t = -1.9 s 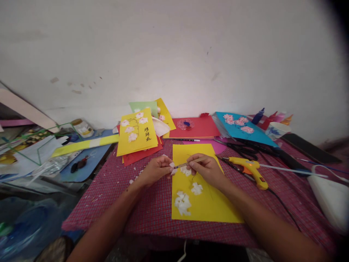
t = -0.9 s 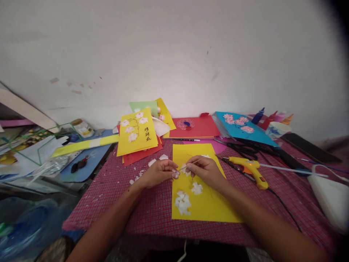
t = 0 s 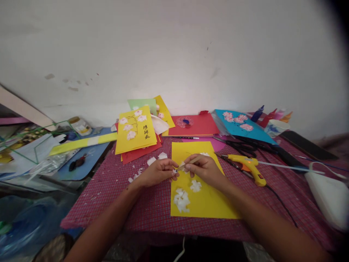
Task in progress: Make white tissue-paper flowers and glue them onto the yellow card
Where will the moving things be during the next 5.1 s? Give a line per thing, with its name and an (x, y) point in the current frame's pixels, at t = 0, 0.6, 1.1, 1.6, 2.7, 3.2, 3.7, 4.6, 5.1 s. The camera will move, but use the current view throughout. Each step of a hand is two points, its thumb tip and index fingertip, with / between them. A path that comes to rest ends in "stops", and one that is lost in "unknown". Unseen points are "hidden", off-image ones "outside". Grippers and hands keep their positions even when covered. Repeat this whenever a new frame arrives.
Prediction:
thin wooden stick: (189, 163) (189, 162) (188, 163) (189, 162) (188, 161) (203, 149) (202, 149) (198, 153) (197, 153)
white tissue-paper piece: (175, 172) (174, 174) (176, 172) (176, 171) (176, 170) (175, 173) (179, 189) stops
left hand: (176, 173)/(177, 169) (176, 173)/(177, 168) (176, 173)/(178, 168) (176, 173)/(178, 168) (176, 171)/(176, 171) (176, 175)/(177, 176) (175, 184)/(182, 188) (160, 158)/(164, 156) (158, 153)/(160, 154)
right hand: (186, 166)/(187, 169) (188, 164)/(187, 168) (187, 161)/(189, 168) (190, 159)/(190, 165) (189, 158)/(189, 165) (206, 145)/(204, 148) (206, 144)/(204, 147) (200, 148)/(200, 153) (199, 149)/(199, 154)

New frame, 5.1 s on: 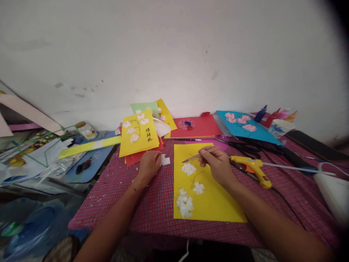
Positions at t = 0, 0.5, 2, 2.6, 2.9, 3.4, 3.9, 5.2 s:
thin wooden stick: (200, 155) (198, 156) (189, 159) (189, 159) (191, 157) (191, 158) (190, 160) (190, 162)
white tissue-paper piece: (162, 156) (161, 153) (173, 163) (174, 163) (175, 163) (175, 163) (175, 163) (177, 168)
left hand: (161, 156)/(163, 157) (161, 155)/(161, 156) (175, 162)/(172, 161) (175, 163)/(173, 161) (176, 165)/(175, 159) (176, 164)/(176, 160) (177, 165)/(173, 162) (179, 168)/(178, 167)
right hand: (201, 151)/(201, 156) (200, 151)/(200, 158) (192, 157)/(191, 158) (191, 156)/(191, 159) (194, 154)/(193, 158) (192, 156)/(193, 158) (192, 157)/(192, 160) (192, 158)/(192, 165)

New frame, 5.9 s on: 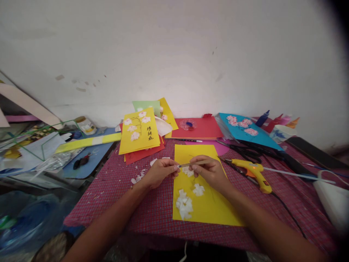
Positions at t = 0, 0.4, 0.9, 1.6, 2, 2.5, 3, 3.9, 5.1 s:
thin wooden stick: (193, 164) (193, 164) (193, 164) (204, 156) (203, 157) (202, 158) (201, 158) (201, 159) (189, 160)
white tissue-paper piece: (178, 167) (180, 169) (179, 169) (182, 189) (182, 192) (182, 192) (182, 192) (182, 192) hidden
white tissue-paper piece: hidden hidden hidden hidden hidden hidden hidden (163, 158) (173, 160)
left hand: (179, 168)/(178, 168) (181, 171)/(180, 170) (180, 169)/(179, 170) (181, 189)/(183, 188) (177, 183)/(182, 185) (164, 164)/(168, 161) (163, 163)/(168, 162) (161, 158)/(166, 156) (171, 161)/(170, 157)
right hand: (193, 165)/(191, 166) (193, 162)/(192, 170) (193, 164)/(191, 169) (204, 156)/(203, 156) (203, 156)/(202, 157) (202, 157)/(201, 158) (201, 157)/(200, 159) (200, 158)/(199, 159) (193, 162)/(192, 161)

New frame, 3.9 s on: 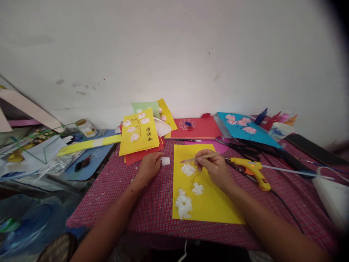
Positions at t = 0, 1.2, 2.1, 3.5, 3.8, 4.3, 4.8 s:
thin wooden stick: (198, 158) (187, 159) (188, 162) (190, 163) (190, 163) (195, 160) (201, 154)
white tissue-paper piece: (162, 159) (172, 160) (173, 163) (177, 168) (176, 168) (175, 168) (179, 191)
left hand: (160, 158)/(165, 156) (170, 161)/(168, 157) (174, 164)/(172, 160) (178, 170)/(176, 167) (178, 169)/(174, 165) (176, 168)/(174, 165) (177, 187)/(185, 192)
right hand: (197, 158)/(197, 159) (191, 162)/(190, 160) (190, 163)/(188, 163) (189, 165)/(188, 169) (190, 164)/(188, 168) (195, 159)/(195, 162) (202, 153)/(201, 154)

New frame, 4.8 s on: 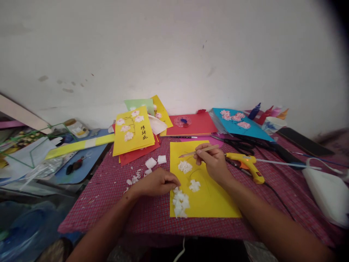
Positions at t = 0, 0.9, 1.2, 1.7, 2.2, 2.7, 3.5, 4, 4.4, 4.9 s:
thin wooden stick: (197, 151) (195, 154) (195, 154) (194, 155) (194, 155) (194, 155) (186, 161) (188, 159) (186, 161) (186, 162)
white tissue-paper piece: hidden hidden hidden (160, 154) (160, 159) (161, 160) (168, 163) (169, 163) (170, 165) (170, 168)
left hand: (174, 186)/(182, 190) (160, 162)/(164, 159) (158, 159)/(161, 160) (158, 155)/(158, 158) (160, 161)/(157, 163) (160, 157)/(157, 160) (168, 157)/(170, 160) (171, 165)/(171, 159) (172, 165)/(172, 162) (173, 166)/(174, 164)
right hand: (198, 150)/(197, 151) (195, 152)/(196, 153) (195, 152)/(195, 154) (194, 153)/(195, 155) (193, 154)/(194, 155) (193, 154)/(193, 156) (186, 161)/(185, 161) (188, 159)/(187, 159) (187, 161)/(187, 161) (185, 163)/(184, 165)

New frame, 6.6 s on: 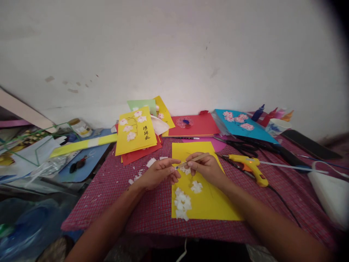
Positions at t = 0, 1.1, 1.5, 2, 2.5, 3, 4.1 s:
thin wooden stick: (189, 162) (200, 153) (201, 153) (206, 149) (223, 142) hidden hidden
white tissue-paper piece: (176, 169) (175, 172) (178, 191) stops
left hand: (175, 170)/(180, 164) (175, 172)/(179, 170) (179, 187)/(184, 191) (178, 182)/(180, 185) (177, 185)/(181, 188) stops
right hand: (188, 163)/(187, 166) (199, 155)/(198, 155) (200, 153)/(199, 153) (201, 150)/(198, 146) (216, 142)/(212, 140) (234, 149)/(227, 147) (258, 170)/(258, 173)

